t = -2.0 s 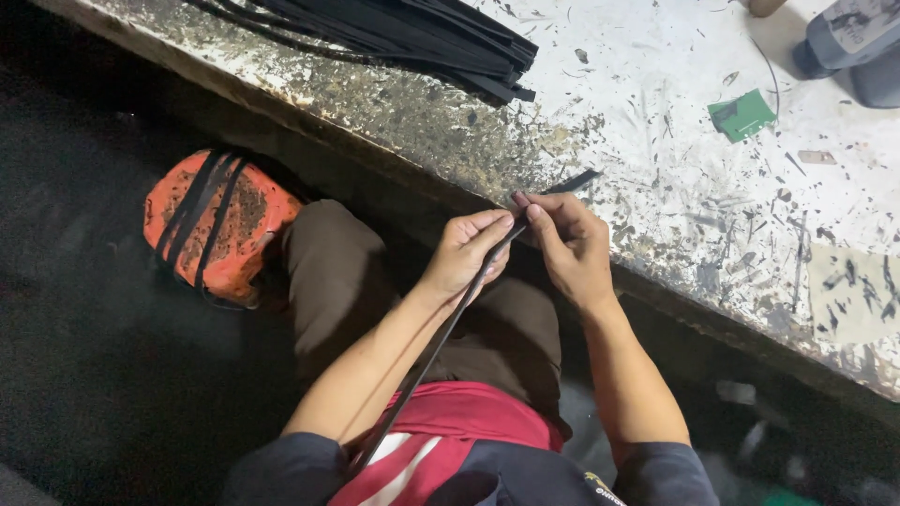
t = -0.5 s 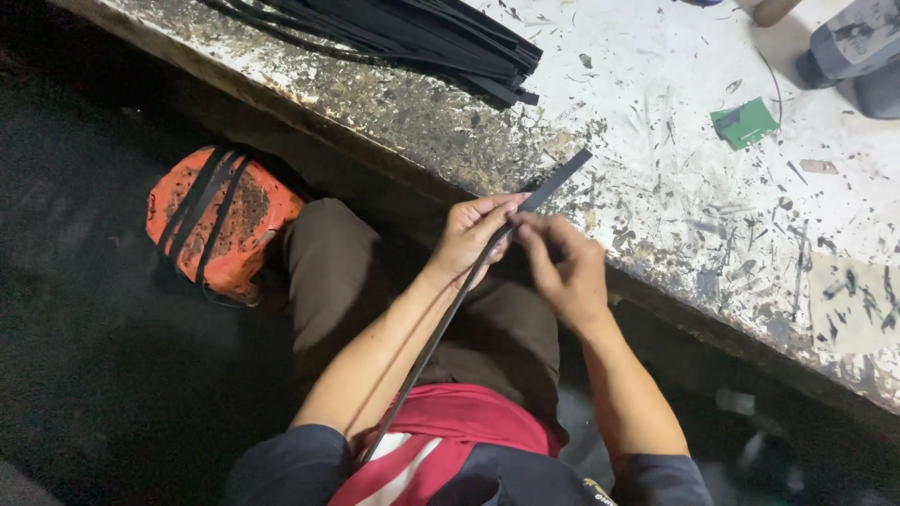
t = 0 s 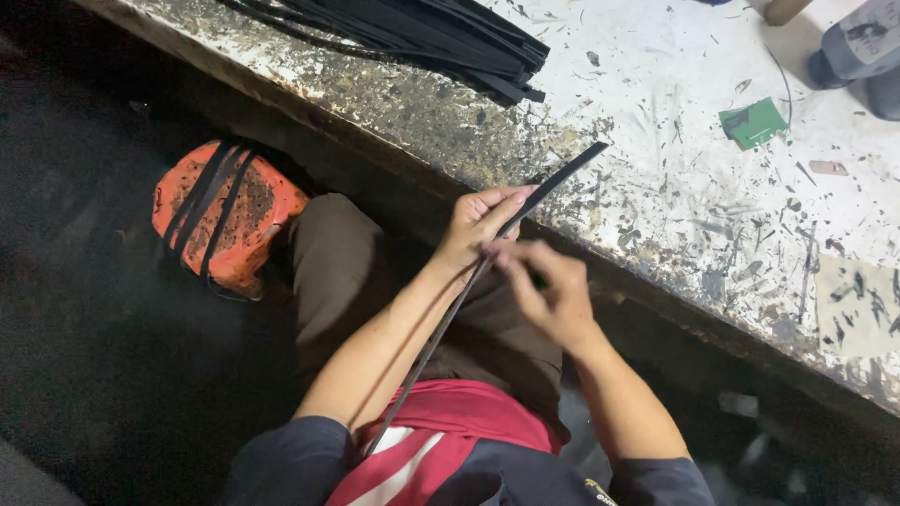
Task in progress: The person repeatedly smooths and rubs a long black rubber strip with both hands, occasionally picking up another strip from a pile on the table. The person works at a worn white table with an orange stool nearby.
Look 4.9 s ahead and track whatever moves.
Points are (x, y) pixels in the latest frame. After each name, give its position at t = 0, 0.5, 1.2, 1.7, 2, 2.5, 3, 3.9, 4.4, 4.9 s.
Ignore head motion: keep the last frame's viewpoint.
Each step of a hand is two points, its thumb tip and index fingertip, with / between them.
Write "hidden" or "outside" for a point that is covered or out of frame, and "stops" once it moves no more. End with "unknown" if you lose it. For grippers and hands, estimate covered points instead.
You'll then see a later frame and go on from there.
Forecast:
long black rubber strip: (464, 292) (472, 278) (466, 294) (467, 286) (473, 283) (462, 304) (470, 302) (452, 308) (449, 302) (461, 298)
small maroon edge tool: (492, 249) (451, 298) (399, 378) (509, 225) (510, 211) (475, 259) (527, 201) (475, 264) (421, 336) (506, 224)
left hand: (523, 195)/(534, 188) (531, 189)/(544, 180) (530, 189)/(544, 182) (524, 194)/(536, 181) (527, 194)/(534, 172) (537, 187)/(541, 166) (497, 251)/(496, 285) (483, 237)/(482, 269) (487, 229)/(487, 267) (489, 236)/(486, 271)
right hand: (494, 256)/(489, 251) (450, 310)/(445, 312) (408, 384)/(415, 392) (512, 235)/(506, 222) (513, 222)/(506, 211) (482, 265)/(470, 264) (528, 209)/(517, 217) (475, 278)/(481, 276) (417, 345)/(431, 354) (510, 239)/(510, 237)

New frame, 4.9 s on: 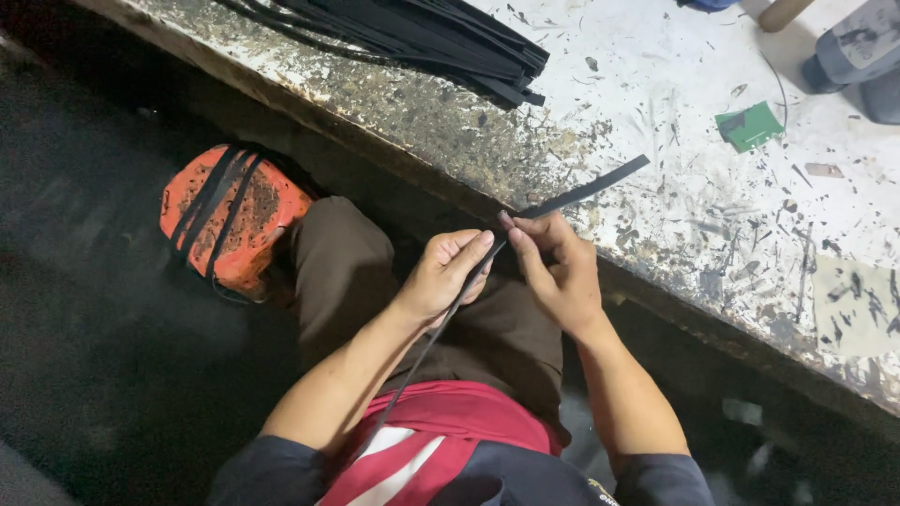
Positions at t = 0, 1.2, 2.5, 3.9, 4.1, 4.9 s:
long black rubber strip: (463, 294) (468, 286) (471, 281) (488, 271) (480, 265) (479, 265)
small maroon edge tool: (506, 221) (490, 241) (439, 310) (587, 127) (569, 158) (460, 284)
right hand: (510, 235)/(511, 233) (497, 250)/(489, 238) (445, 324)/(444, 317) (590, 134)/(578, 136) (577, 163)/(555, 157) (457, 291)/(457, 289)

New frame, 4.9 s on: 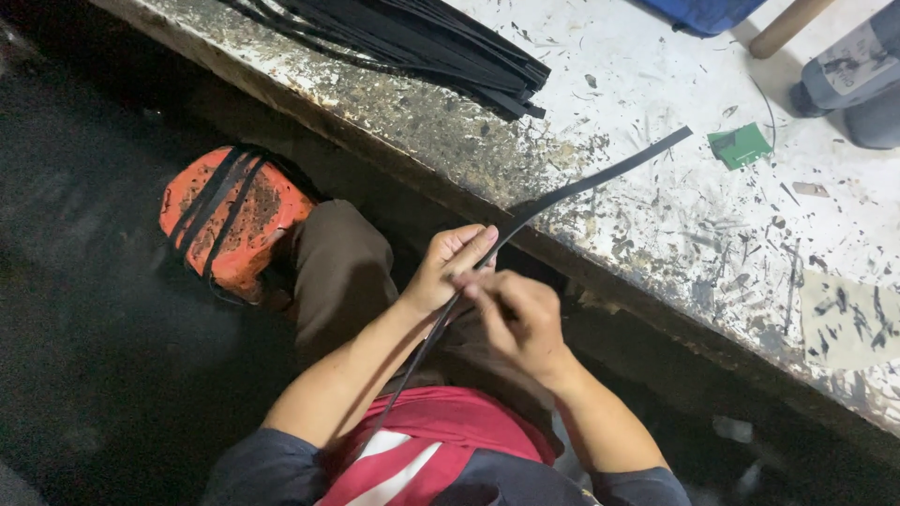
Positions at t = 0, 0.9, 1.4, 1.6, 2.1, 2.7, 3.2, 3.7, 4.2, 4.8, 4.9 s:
small maroon edge tool: (461, 281) (430, 311) (402, 348) (428, 301) (394, 353) (429, 310) (402, 342) (419, 318) (422, 303) (498, 230) (499, 227)
left hand: (494, 230)/(494, 259) (499, 227)/(493, 258) (496, 227)/(490, 256) (499, 227)/(493, 259) (493, 229)/(471, 258) (495, 228)/(488, 258) (494, 228)/(488, 256) (496, 227)/(490, 253) (497, 218)/(491, 249) (494, 245)/(495, 278) (495, 240)/(494, 273)
right hand: (458, 287)/(458, 285) (431, 320)/(439, 326) (398, 355)/(420, 363) (432, 315)/(439, 317) (405, 364)/(398, 351) (437, 322)/(437, 320) (412, 353)/(423, 360) (436, 336)/(447, 342) (427, 305)/(416, 300) (507, 236)/(500, 230) (507, 233)/(500, 227)

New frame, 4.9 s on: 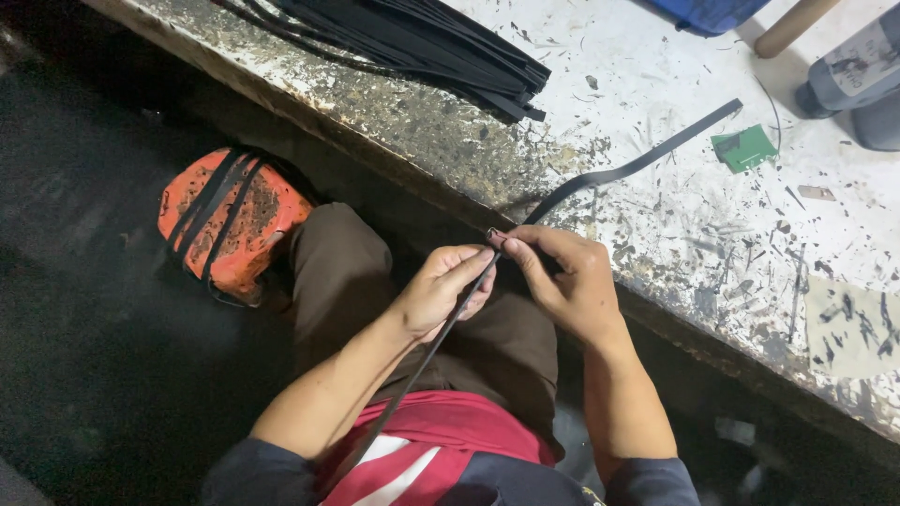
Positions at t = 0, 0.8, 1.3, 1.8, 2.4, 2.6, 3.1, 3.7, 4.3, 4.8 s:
long black rubber strip: (487, 270) (486, 261) (480, 261) (480, 257) (480, 260) (476, 261) (474, 259) (476, 256) (468, 251) (466, 247)
small maroon edge tool: (495, 238) (460, 292) (414, 357) (439, 317) (388, 394) (433, 328) (394, 375) (369, 422) (375, 401) (382, 375)
left hand: (492, 248)/(492, 282) (496, 236)/(497, 261) (490, 230)/(478, 263) (490, 225)/(478, 260) (491, 227)/(474, 259) (489, 227)/(482, 259) (484, 228)/(466, 262) (487, 224)/(471, 259) (479, 219)/(463, 252) (476, 216)/(461, 249)
right hand: (503, 243)/(496, 237) (467, 303)/(471, 311) (426, 367)/(424, 366) (450, 325)/(445, 314) (406, 392)/(403, 385) (436, 338)/(431, 328) (405, 382)/(408, 377) (383, 430)/(377, 419) (388, 406)/(393, 402) (394, 382)/(394, 373)

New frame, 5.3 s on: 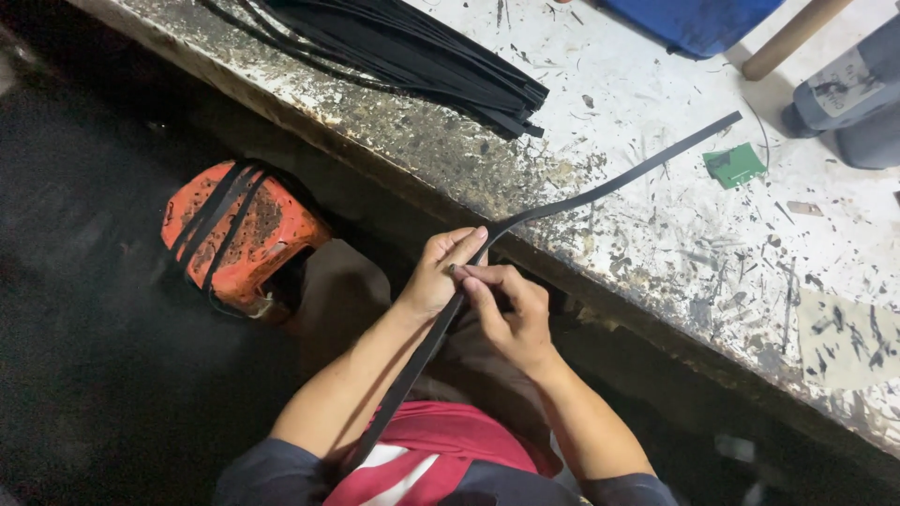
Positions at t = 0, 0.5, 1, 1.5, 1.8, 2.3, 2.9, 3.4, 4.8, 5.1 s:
long black rubber strip: (480, 252) (486, 245) (482, 252) (487, 270) (487, 271) (487, 271) (487, 270) (486, 270) (489, 258) (499, 239)
small maroon edge tool: (458, 271) (472, 258) (525, 241) (526, 248) (527, 247) (525, 249) (524, 249) (523, 249) (531, 242) (485, 302)
left hand: (485, 228)/(480, 257) (486, 228)/(479, 256) (491, 228)/(481, 260) (495, 239)/(496, 263) (498, 239)/(497, 267) (500, 237)/(495, 267) (499, 237)/(494, 265) (494, 239)/(492, 266) (502, 220)/(503, 249) (510, 174)/(515, 212)
right hand: (463, 280)/(461, 266) (472, 263)/(471, 257) (504, 239)/(514, 241) (495, 239)/(508, 263) (499, 241)/(509, 262) (498, 242)/(508, 263) (500, 240)/(511, 265) (498, 242)/(509, 266) (510, 233)/(519, 263) (461, 311)/(490, 330)

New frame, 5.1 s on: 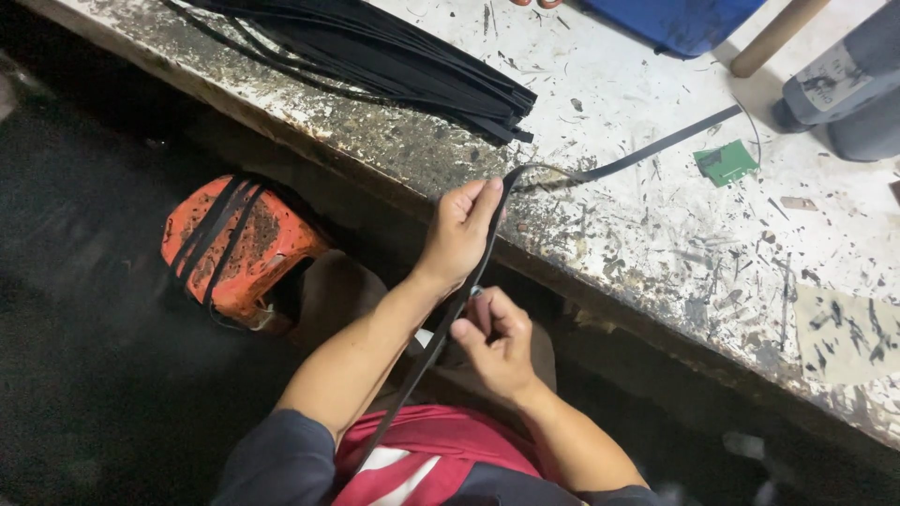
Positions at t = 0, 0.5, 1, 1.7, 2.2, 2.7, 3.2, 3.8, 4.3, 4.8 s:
long black rubber strip: (488, 246) (417, 225) (333, 357) (515, 389) (333, 210) (304, 255) (346, 248) outside (334, 298) (457, 277)
small maroon edge tool: (477, 309) (444, 351) (457, 386) (579, 257) (389, 350) hidden hidden (295, 416) (391, 307) (497, 186)
left hand: (497, 182)/(503, 219) (394, 139)/(406, 173) (315, 323)/(255, 353) (457, 396)/(456, 406) (346, 273)/(389, 280) (423, 29)/(463, 134) (307, 65)/(380, 107) unknown
right hand: (452, 319)/(483, 337) (432, 357)/(465, 374) (453, 404)/(442, 403) (548, 295)/(519, 314) (379, 372)/(368, 339) unknown

